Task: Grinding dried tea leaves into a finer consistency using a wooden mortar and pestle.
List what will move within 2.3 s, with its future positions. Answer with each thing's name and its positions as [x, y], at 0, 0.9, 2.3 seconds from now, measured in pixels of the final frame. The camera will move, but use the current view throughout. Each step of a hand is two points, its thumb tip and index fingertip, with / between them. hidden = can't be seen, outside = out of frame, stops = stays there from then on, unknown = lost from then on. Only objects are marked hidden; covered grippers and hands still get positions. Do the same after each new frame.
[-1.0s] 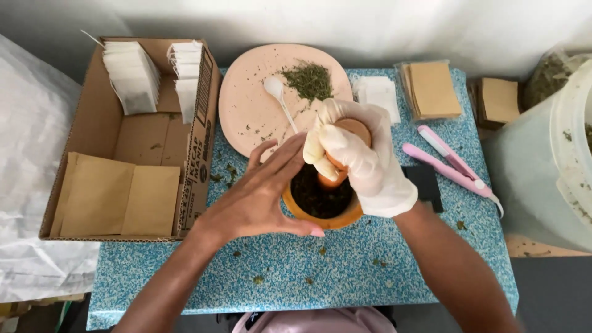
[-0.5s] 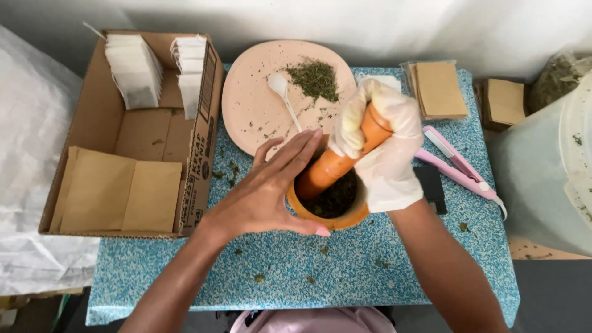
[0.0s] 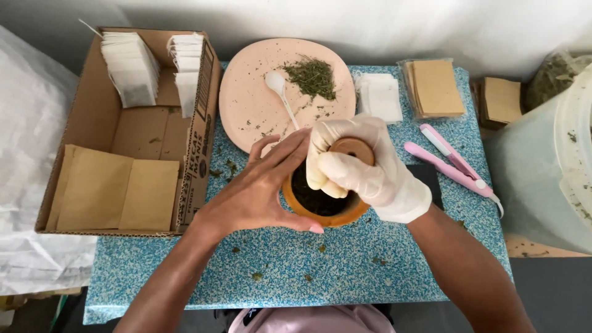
wooden pestle: [344, 163] [352, 166] [357, 140]
right hand: [315, 160]/[317, 181] [356, 113]/[352, 152] [376, 96]/[351, 125]

